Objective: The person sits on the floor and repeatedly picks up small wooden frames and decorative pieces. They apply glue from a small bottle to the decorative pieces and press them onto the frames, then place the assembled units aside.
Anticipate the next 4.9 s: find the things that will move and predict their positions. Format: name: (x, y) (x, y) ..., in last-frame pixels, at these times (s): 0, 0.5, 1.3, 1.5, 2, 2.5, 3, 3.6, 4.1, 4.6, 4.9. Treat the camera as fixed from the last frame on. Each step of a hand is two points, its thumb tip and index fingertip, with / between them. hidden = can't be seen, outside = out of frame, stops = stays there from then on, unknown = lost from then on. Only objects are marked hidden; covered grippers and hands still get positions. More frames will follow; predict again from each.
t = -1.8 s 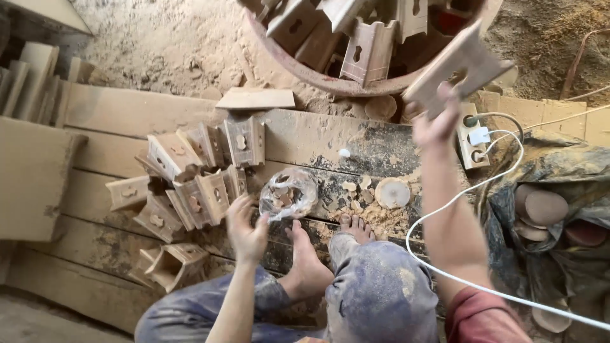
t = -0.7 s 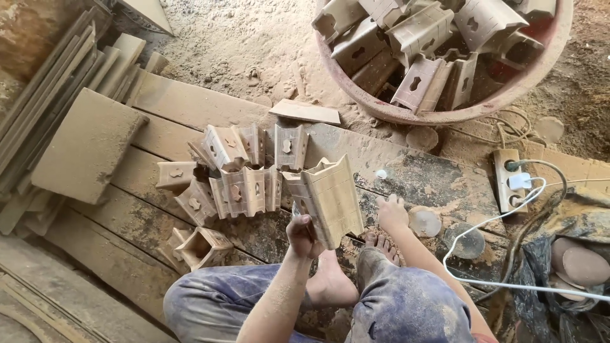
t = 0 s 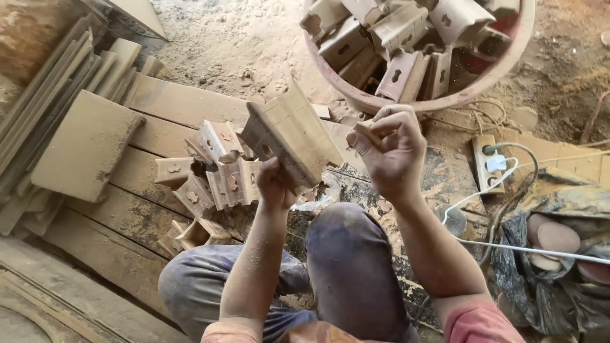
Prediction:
hollow wooden frame: (291, 138) (317, 149) (341, 172) (337, 140) (343, 144) (334, 107) (355, 126) (334, 94) (312, 124) (312, 135) (301, 134)
small flat wooden ornament: (367, 133) (315, 33) (405, 40) (379, 91) (356, 122) (367, 122) (361, 110) (341, 104) (306, 116) (307, 127) (302, 131)
small flat wooden ornament: hidden hidden hidden hidden hidden hidden (367, 106) (355, 99) (391, 125) (387, 190) hidden
left hand: (278, 160)/(281, 183) (285, 150)/(298, 151) (313, 168)/(301, 117) (314, 153)/(288, 115) (316, 137)/(293, 115) (343, 136)/(350, 117) (353, 120)/(368, 122) (346, 113)/(342, 98) (301, 121)/(302, 125) (304, 133)/(308, 136) (302, 138)/(303, 142)
right hand: (351, 133)/(372, 134) (300, 45)/(320, 42) (391, 54)/(441, 52) (377, 100)/(410, 95) (350, 126)/(375, 121) (361, 129)/(384, 123) (356, 115)/(378, 110) (344, 104)/(366, 109) (391, 122)/(396, 128) (379, 201)/(385, 191) (362, 149)/(361, 147)

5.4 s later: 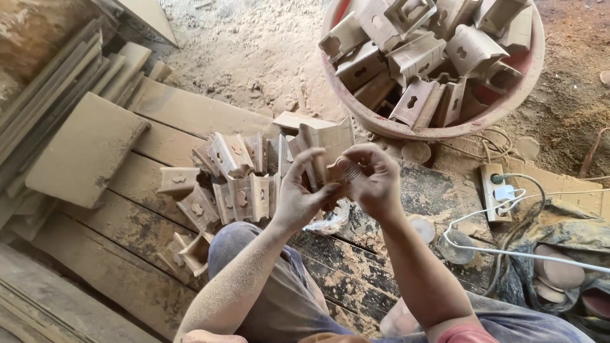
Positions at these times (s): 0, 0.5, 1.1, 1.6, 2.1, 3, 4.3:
hollow wooden frame: (324, 154) (340, 164) (332, 157) (339, 167) (336, 171) (335, 170) (325, 163)
small flat wooden ornament: (338, 170) (359, 162) (336, 163) (337, 171) (337, 175) (336, 173) (328, 166)
left hand: (341, 182)/(322, 146) (340, 177)/(301, 131) (328, 173)/(295, 134) (335, 174)/(299, 135) (327, 175)/(300, 129) (337, 178)/(304, 130) (327, 172)/(294, 134)
right hand: (345, 156)/(348, 155) (361, 161)/(370, 145) (341, 175)/(340, 169) (335, 194)/(339, 151) (338, 192)/(339, 160) (341, 188)/(341, 162) (374, 197)/(386, 174)

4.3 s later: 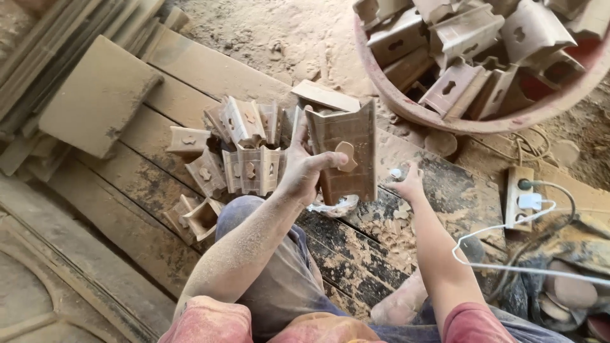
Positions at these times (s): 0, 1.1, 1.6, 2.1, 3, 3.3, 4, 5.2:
hollow wooden frame: (343, 152) (335, 148) (335, 160) (335, 161) (337, 165) (338, 163) (338, 164) (342, 170)
small flat wooden ornament: (345, 156) (337, 150) (337, 161) (337, 163) (340, 166) (341, 165) (341, 166) (344, 173)
small white glue bottle: (396, 173) (409, 123) (408, 147) (390, 162) (389, 162) (390, 162) (388, 164) (390, 171)
left hand: (344, 163)/(313, 115) (337, 155)/(309, 112) (337, 163)/(310, 126) (338, 169)/(313, 136) (345, 171)/(317, 136) (344, 169)/(316, 133) (346, 173)/(318, 130) (346, 180)/(323, 151)
right hand: (387, 188)/(404, 165) (395, 133)/(415, 124) (414, 157)/(428, 141) (401, 153)/(405, 143) (399, 152)/(403, 147) (398, 153)/(403, 147) (397, 155)/(404, 148) (386, 162)/(398, 159)

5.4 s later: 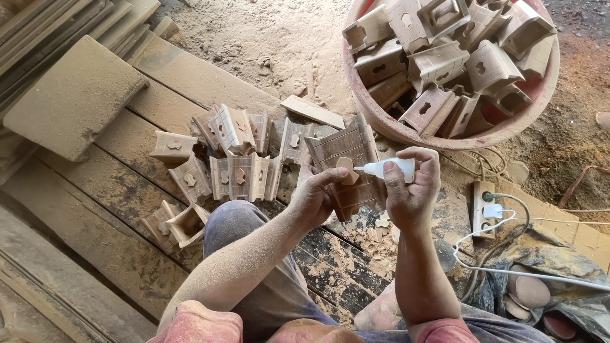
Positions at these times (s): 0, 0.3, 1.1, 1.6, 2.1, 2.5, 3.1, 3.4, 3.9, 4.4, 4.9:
small flat wooden ornament: (347, 171) (346, 172) (348, 171) (324, 170) (332, 177) (333, 177) (334, 179) (337, 180) (343, 179) stops
small white glue bottle: (389, 171) (388, 173) (388, 172) (406, 161) (405, 162) (407, 162) (410, 163) (409, 163) (394, 169) (387, 174) (383, 176)
left hand: (351, 177)/(329, 153) (352, 180)/(330, 154) (350, 175)/(336, 163) (321, 173)/(323, 176) (331, 180)/(324, 182) (336, 184)/(328, 168) (339, 187)/(324, 173) (345, 187)/(327, 172) (346, 183)/(327, 162) (349, 182)/(328, 156) (349, 182)/(324, 157)
right hand: (387, 163)/(398, 159) (386, 164)/(398, 160) (384, 166)/(397, 161) (413, 158)/(422, 155) (417, 159)/(426, 154) (424, 155)/(434, 153) (425, 157)/(434, 154) (421, 158)/(431, 154) (404, 165)/(417, 158) (392, 168)/(408, 161) (384, 171)/(402, 162)

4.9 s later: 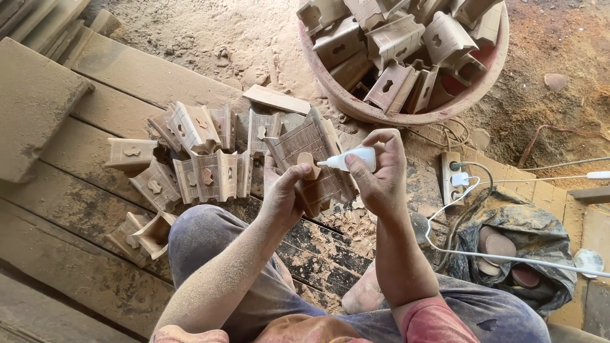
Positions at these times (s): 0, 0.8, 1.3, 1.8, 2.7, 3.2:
left hand: (316, 171)/(289, 148) (314, 168)/(289, 147) (315, 168)/(290, 147) (313, 167)/(288, 144) (297, 162)/(283, 145) (297, 163)/(283, 145)

